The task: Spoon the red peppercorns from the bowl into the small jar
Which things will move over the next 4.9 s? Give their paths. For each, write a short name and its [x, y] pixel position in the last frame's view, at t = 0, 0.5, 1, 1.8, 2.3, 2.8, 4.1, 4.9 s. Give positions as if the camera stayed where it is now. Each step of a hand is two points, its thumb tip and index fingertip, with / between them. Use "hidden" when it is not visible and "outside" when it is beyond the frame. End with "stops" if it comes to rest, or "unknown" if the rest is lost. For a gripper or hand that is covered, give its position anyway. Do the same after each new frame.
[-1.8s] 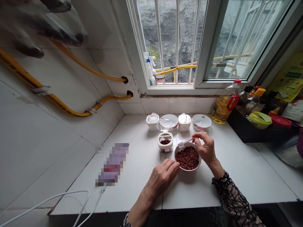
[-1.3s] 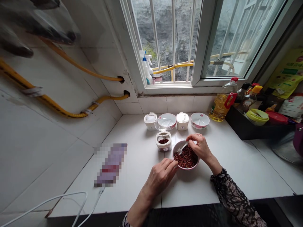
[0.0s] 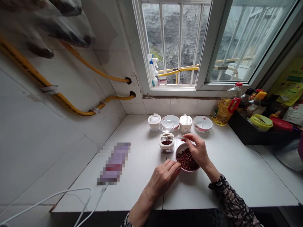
small white plastic spoon: [176, 137] [186, 148] [185, 150] [184, 151] [185, 150] [180, 139] [183, 152] [184, 146]
right hand: [185, 138]/[182, 138] [194, 141]/[190, 144] [193, 142]/[189, 145] [190, 144]/[187, 147] [193, 143]/[190, 145] [188, 136]/[187, 137] [190, 145]/[186, 147] [192, 140]/[190, 141]

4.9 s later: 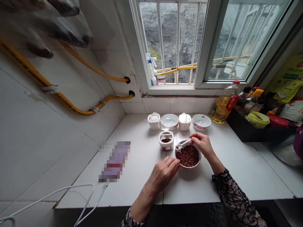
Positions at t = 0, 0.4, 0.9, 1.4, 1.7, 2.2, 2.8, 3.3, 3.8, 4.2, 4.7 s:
small white plastic spoon: [183, 144] [174, 136] [187, 144] [184, 148] [184, 148] [184, 139] [181, 137] [185, 147] [184, 147] [182, 150] [183, 147]
right hand: [190, 138]/[189, 138] [182, 138]/[179, 137] [194, 138]/[190, 140] [191, 140]/[187, 143] [192, 141]/[188, 142] [191, 135]/[189, 136] [190, 136]/[185, 136] [190, 142]/[186, 144] [191, 141]/[187, 143] [189, 143]/[184, 145] [192, 142]/[188, 142]

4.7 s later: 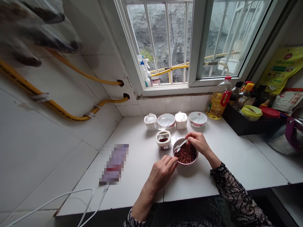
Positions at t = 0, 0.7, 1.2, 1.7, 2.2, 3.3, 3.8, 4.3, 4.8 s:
small white plastic spoon: [181, 145] [169, 136] [183, 143] [181, 146] [180, 147] [169, 136] [181, 147] [181, 145] [174, 133]
right hand: [188, 139]/[185, 140] [181, 136]/[175, 138] [189, 137]/[186, 140] [188, 138]/[184, 141] [186, 140]/[182, 143] [179, 136]/[175, 137] [186, 139]/[182, 142] [188, 138]/[185, 140] [184, 130]/[183, 131]

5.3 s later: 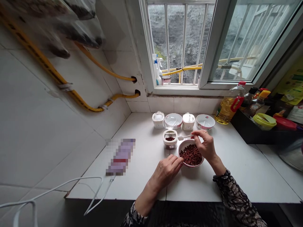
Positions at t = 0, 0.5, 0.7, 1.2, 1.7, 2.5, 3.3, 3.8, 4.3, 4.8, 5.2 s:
small white plastic spoon: [185, 137] [187, 148] [187, 147] [188, 147] [174, 137] [188, 146] [187, 150] [187, 147] [177, 134] [189, 145] [187, 148]
right hand: [194, 134]/[190, 135] [193, 141]/[189, 143] [196, 140]/[191, 142] [195, 140]/[192, 141] [185, 138]/[179, 138] [193, 142]/[189, 144] [192, 142]/[189, 145] [195, 141]/[191, 142] [186, 135]/[182, 134] [195, 140]/[191, 142] [194, 141]/[190, 143]

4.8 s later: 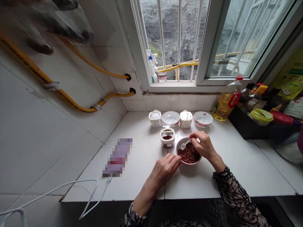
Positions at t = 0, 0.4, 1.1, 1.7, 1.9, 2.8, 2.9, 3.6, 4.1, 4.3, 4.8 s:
small white plastic spoon: [187, 143] [185, 146] [186, 144] [174, 134] [185, 139] [185, 145] [185, 145] [172, 137] [183, 148] [184, 147] [185, 146]
right hand: [193, 138]/[189, 140] [192, 139]/[188, 141] [193, 138]/[189, 139] [185, 135]/[180, 135] [192, 134]/[188, 136] [192, 138]/[189, 140] [193, 138]/[189, 139] [182, 137]/[176, 138] [188, 140]/[185, 143] [190, 140]/[187, 142] [191, 138]/[188, 141]

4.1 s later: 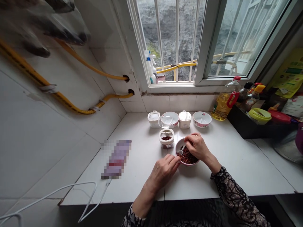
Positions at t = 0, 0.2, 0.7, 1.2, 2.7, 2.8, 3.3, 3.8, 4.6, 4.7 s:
small white plastic spoon: [183, 149] [184, 148] [185, 147] [184, 139] [184, 146] [184, 146] [185, 146] [186, 147] [185, 145] [186, 143]
right hand: [188, 141]/[184, 144] [190, 140]/[186, 143] [191, 138]/[187, 141] [191, 134]/[188, 135] [191, 138]/[188, 140] [192, 138]/[188, 140] [192, 137]/[189, 140] [192, 137]/[188, 140] [192, 137]/[189, 138] [192, 136]/[189, 137]

